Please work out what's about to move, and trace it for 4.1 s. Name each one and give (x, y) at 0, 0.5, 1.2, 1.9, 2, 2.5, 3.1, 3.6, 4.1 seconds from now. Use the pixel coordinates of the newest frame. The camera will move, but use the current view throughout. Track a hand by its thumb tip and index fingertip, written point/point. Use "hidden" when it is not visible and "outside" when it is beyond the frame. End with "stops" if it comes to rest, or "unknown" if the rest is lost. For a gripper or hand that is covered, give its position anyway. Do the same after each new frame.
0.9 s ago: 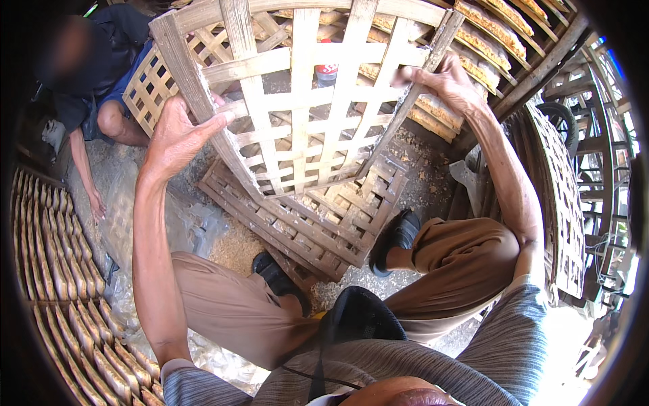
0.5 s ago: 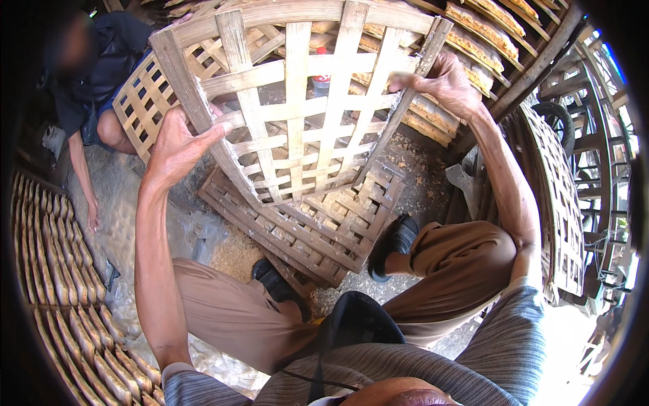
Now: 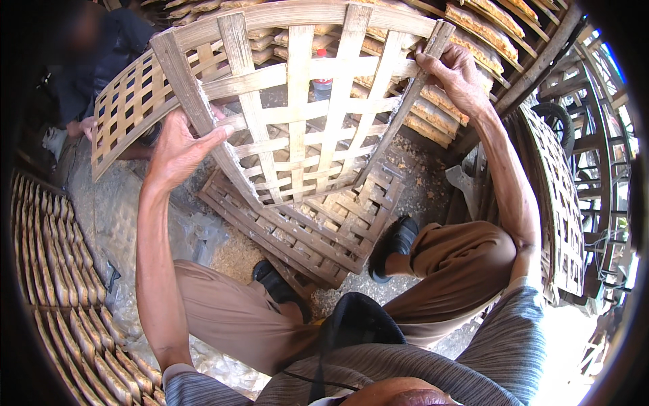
right hand: (420, 57)/(415, 59) (418, 56)/(409, 37) (411, 62)/(407, 55) (412, 66)/(402, 49) (410, 66)/(400, 50) (395, 84)/(395, 70) (387, 102)/(382, 94) (391, 97)/(382, 89) (391, 92)/(387, 90)

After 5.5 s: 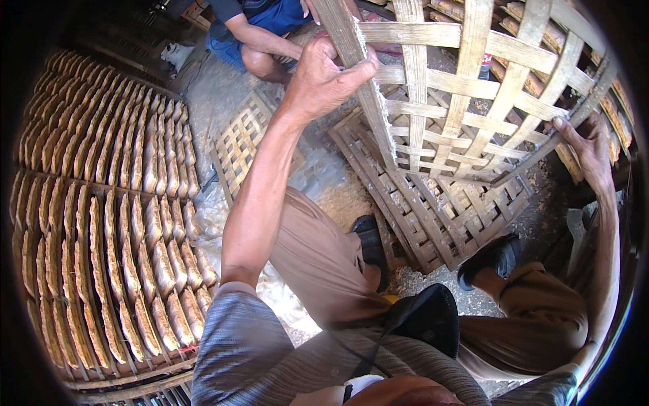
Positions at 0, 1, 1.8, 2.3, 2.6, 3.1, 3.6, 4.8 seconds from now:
woven bamboo lattice tray: (456, 106) (467, 115) (451, 122) (456, 109) (464, 105) (482, 108) (468, 106) (460, 113)
left hand: (382, 66)/(377, 57) (339, 30)/(349, 29) (323, 49)/(336, 45) (319, 27)/(334, 25) (360, 57)/(358, 42) (380, 72)/(379, 50) (370, 42)/(367, 40) (390, 104)/(389, 87)
right hand: (559, 122)/(556, 113) (585, 94)/(576, 109) (570, 88)/(564, 103) (575, 91)/(567, 106) (570, 92)/(558, 101) (576, 106)/(564, 112) (572, 96)/(560, 105) (567, 92)/(559, 93)

